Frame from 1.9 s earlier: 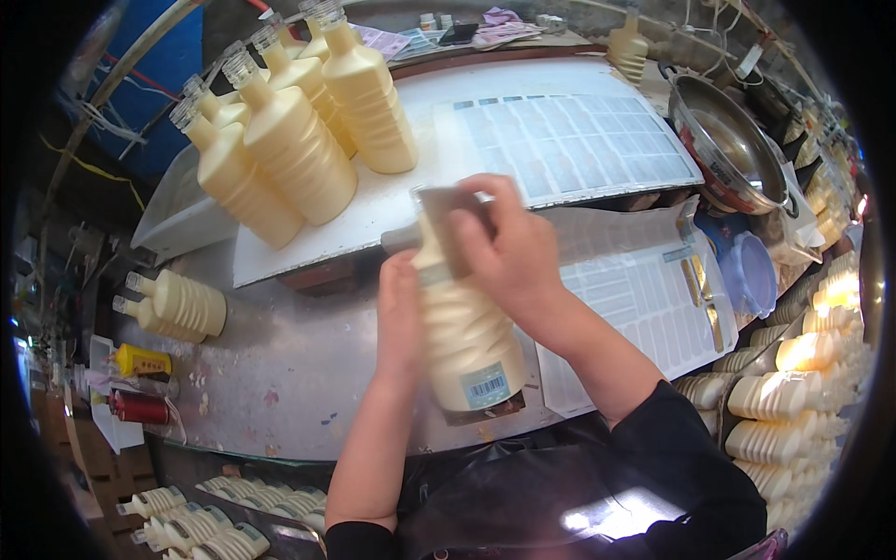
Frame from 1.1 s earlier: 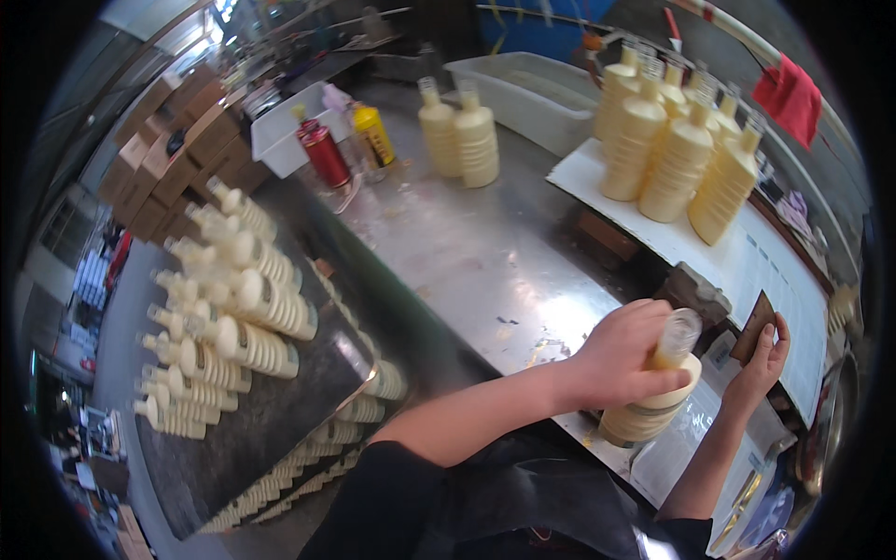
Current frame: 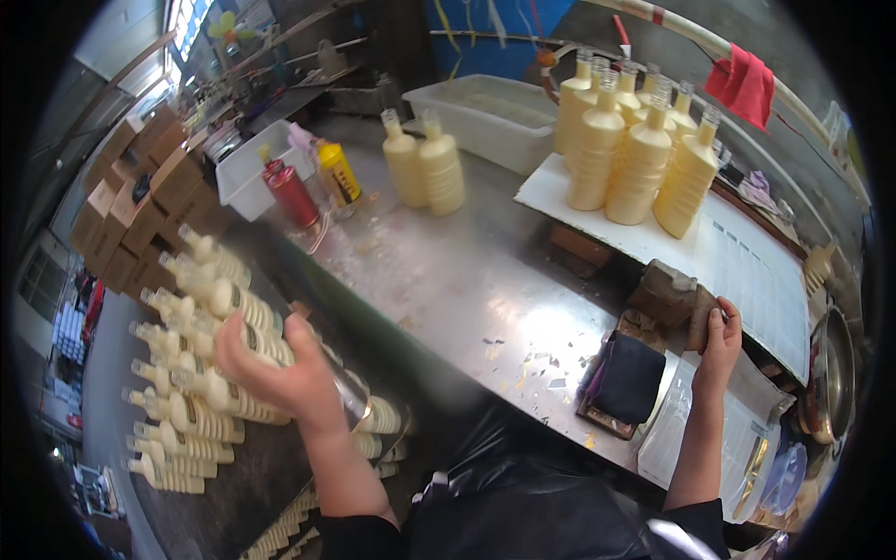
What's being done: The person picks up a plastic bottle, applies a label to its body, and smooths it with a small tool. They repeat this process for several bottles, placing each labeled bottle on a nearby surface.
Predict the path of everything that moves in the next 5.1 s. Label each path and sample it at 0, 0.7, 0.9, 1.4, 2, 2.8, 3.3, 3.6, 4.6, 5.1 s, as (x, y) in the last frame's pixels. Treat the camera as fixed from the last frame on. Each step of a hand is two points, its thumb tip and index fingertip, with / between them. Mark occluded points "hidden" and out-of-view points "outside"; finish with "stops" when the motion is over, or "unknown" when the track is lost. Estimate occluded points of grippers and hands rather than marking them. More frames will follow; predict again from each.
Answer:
cream ribbed plastic bottle: (441, 171) (449, 177) (475, 203) (646, 333) (636, 339) (636, 333) (642, 336) (642, 337) (645, 354) (639, 351)
flat brown scraper card: (701, 319) (724, 377) (718, 377) (647, 422) (647, 444) (659, 510) (661, 539) (668, 536) (690, 372) (685, 369)
gold label strip: (757, 452) (757, 452) (757, 452) (757, 452) (757, 452) (719, 464) (700, 487) (696, 490) (683, 307) (684, 305)
left hand: (284, 321)/(235, 315) (444, 133)/(426, 137) (457, 141)/(455, 149) (683, 248)/(683, 249) (639, 342)/(632, 280) (630, 338)/(623, 290) (640, 340)/(631, 291) (637, 335)/(629, 296) (651, 289)/(650, 292) (645, 289)/(646, 292)
right hand: (717, 309)/(717, 297) (738, 368)/(736, 357) (729, 365)/(726, 353) (647, 369)/(660, 349) (661, 399)/(666, 382) (691, 481)/(693, 468) (690, 514)/(691, 516) (692, 509)/(678, 518) (692, 317)/(689, 329) (687, 314)/(688, 328)

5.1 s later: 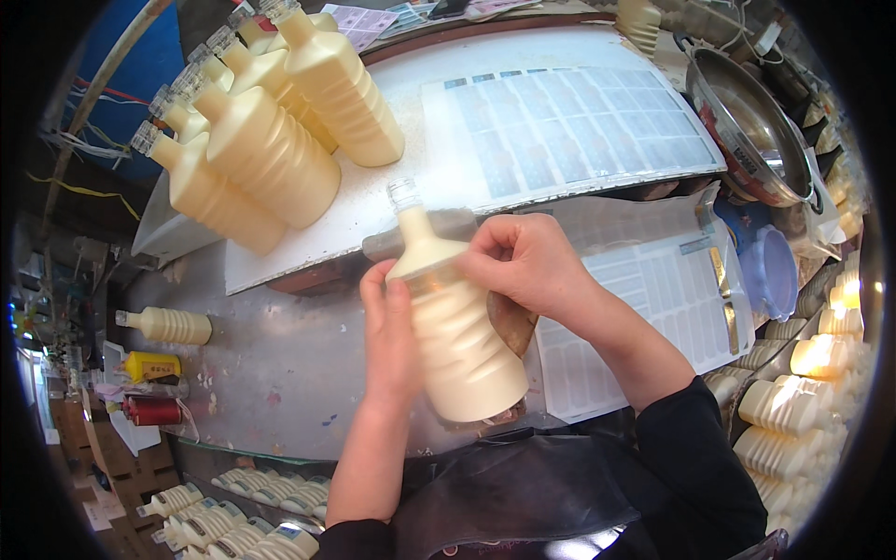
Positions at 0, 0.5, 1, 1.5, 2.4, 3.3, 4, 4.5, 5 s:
flat brown scraper card: (512, 323) (506, 332) (510, 331) (510, 333) (515, 331) (497, 237) (514, 329) (510, 334) (507, 335)
left hand: (387, 278)/(401, 265) (384, 277)/(399, 262) (405, 277)/(389, 260) (413, 282)/(392, 263) (415, 284)/(394, 264) (409, 282)/(398, 259) (387, 277)/(410, 264) stops
right hand: (461, 260)/(480, 269) (456, 265)/(474, 248) (457, 264)/(466, 252) (455, 269)/(467, 252) (463, 264)/(468, 252) (505, 224)/(505, 197) (465, 259)/(468, 253) (455, 269)/(467, 247) (451, 273)/(471, 252)

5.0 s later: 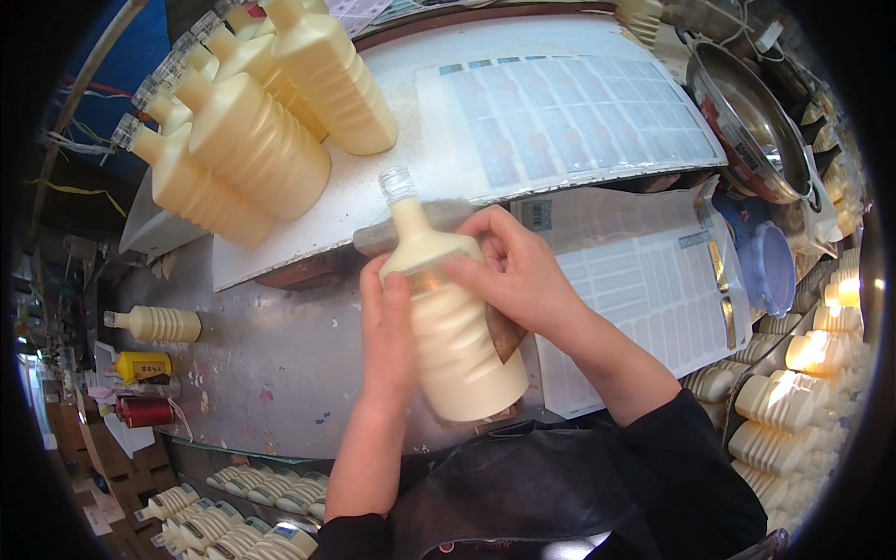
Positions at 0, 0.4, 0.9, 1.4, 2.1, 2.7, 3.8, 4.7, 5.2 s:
flat brown scraper card: (505, 330) (506, 331) (508, 337) (534, 261) (506, 321) (480, 208) (514, 314) (530, 314) (533, 304)
gold label strip: (430, 274) (429, 273) (431, 273) (433, 271) (432, 269) (430, 269) (435, 272) (449, 265) (453, 266)
right hand: (447, 266)/(466, 244) (447, 273)/(465, 245) (452, 285)/(470, 241) (505, 205)/(488, 217) (446, 264)/(467, 242) (488, 209)/(484, 180) (463, 250)/(457, 240) (482, 250)/(480, 235) (491, 240)/(480, 260)

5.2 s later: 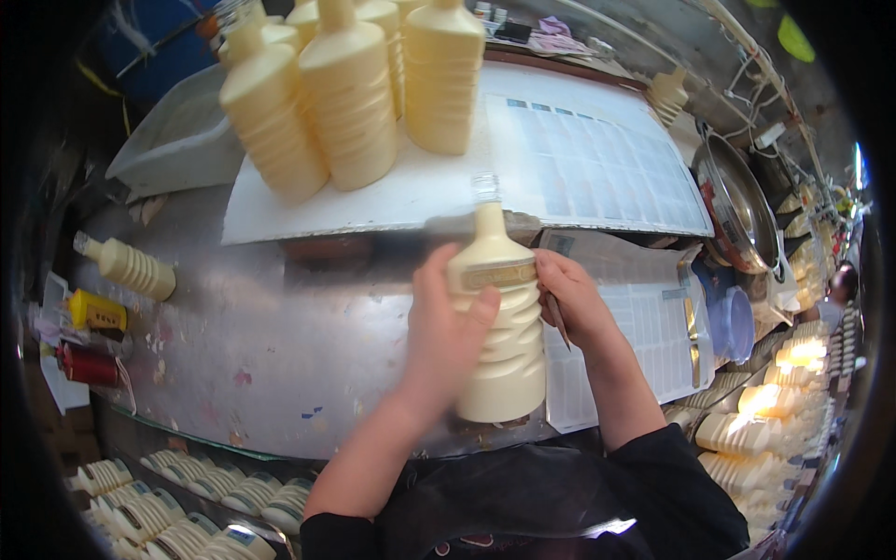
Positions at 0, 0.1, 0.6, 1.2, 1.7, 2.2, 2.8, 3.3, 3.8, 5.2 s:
flat brown scraper card: (559, 321) (553, 319) (539, 352) (531, 344) (537, 338) stops
gold label strip: (497, 274) (490, 275) (478, 278) stops
left hand: (484, 287)/(449, 250) (497, 295)/(440, 245) (437, 263)/(444, 244) (455, 261)/(443, 249) (453, 262)/(445, 251) (455, 261)/(445, 251) (466, 275)/(447, 246) (473, 277)/(451, 241) (476, 260)/(450, 245) (466, 257)/(448, 247)
right hand: (535, 258)/(514, 276) (530, 264)/(508, 272) (502, 297)/(500, 266) (505, 270)/(494, 274) (502, 267)/(495, 276) (503, 263)/(490, 269) (505, 261)/(499, 264) (508, 268)/(497, 261) (511, 264)/(496, 256) (504, 267)/(498, 263)

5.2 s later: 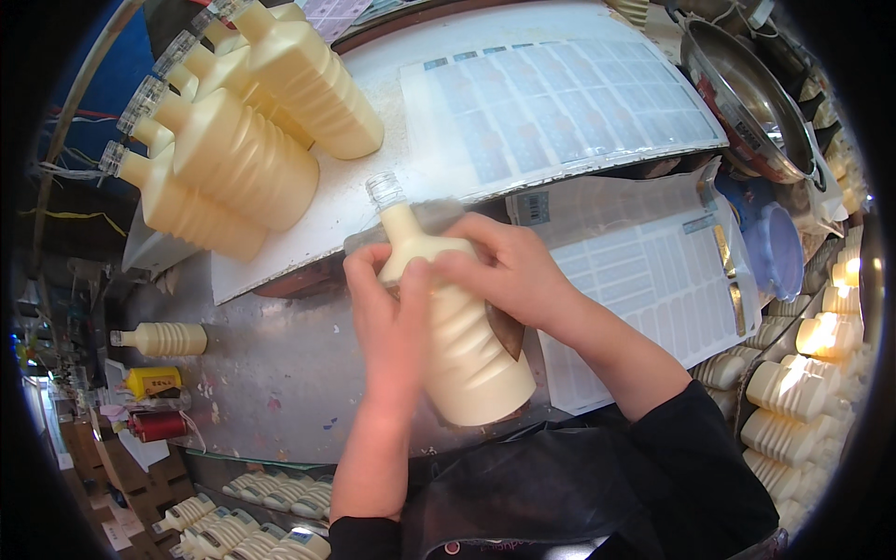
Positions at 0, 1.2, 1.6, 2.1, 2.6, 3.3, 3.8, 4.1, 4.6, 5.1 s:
flat brown scraper card: (507, 329) (484, 216) (489, 226) (514, 321) (518, 319) (545, 252) (387, 330) (397, 312) (415, 277) (407, 249)
gold label strip: (427, 277) (428, 270) (428, 273) (424, 274) (433, 271) (453, 270) (456, 272) (459, 271) (447, 273) (436, 274)
left hand: (403, 261)/(390, 252) (393, 275)/(383, 253) (372, 281)/(394, 259) (365, 288)/(395, 254) (384, 277)/(401, 257) (377, 281)/(411, 260) (372, 295)/(415, 265) (372, 297)/(415, 265) (396, 283)/(412, 265) (381, 286)/(406, 264)
right hand: (441, 263)/(450, 253) (485, 208)/(476, 192) (505, 215)/(496, 190) (455, 257)/(458, 240) (461, 255)/(461, 240) (541, 215)/(525, 210) (433, 356)/(395, 336) (420, 378)/(385, 348) (435, 286)/(418, 259) (410, 252)/(418, 211)

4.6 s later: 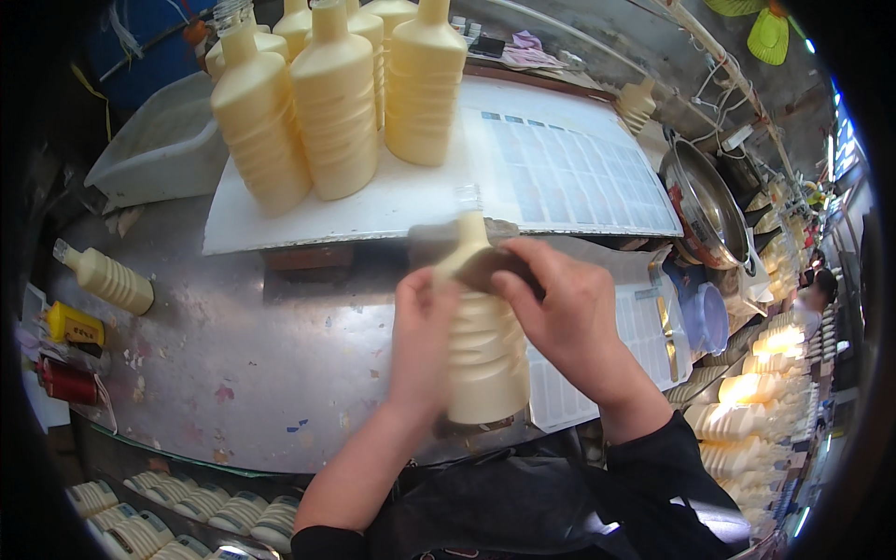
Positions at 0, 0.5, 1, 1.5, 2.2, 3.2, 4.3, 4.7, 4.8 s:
cream ribbed plastic bottle: (482, 328) (485, 330) (486, 333) (475, 330) (474, 329) (484, 345) (441, 322) (453, 325) (454, 324)
flat brown scraper card: (493, 270) (500, 244) (467, 224) (525, 238) (520, 226) hidden (537, 249) (619, 369) (620, 365)
gold label strip: (487, 282) (479, 281) (474, 282) (469, 283) (461, 283) hidden (424, 264) (436, 267) (438, 265)
left hand: (439, 281)/(444, 273) (429, 279)/(447, 268) (418, 283)/(444, 270) (444, 276)/(441, 270) (485, 331)/(406, 271) (497, 330)/(439, 291) (436, 345)/(386, 290) (448, 369)/(398, 311) (447, 369)/(398, 310)
right hand: (505, 282)/(504, 255) (503, 247)/(519, 218) (480, 229)/(489, 198) (530, 229)/(541, 205) (525, 226)/(530, 201) (434, 241)/(436, 216) (551, 259)/(552, 234) (633, 338)/(629, 335) (635, 333)/(636, 327)

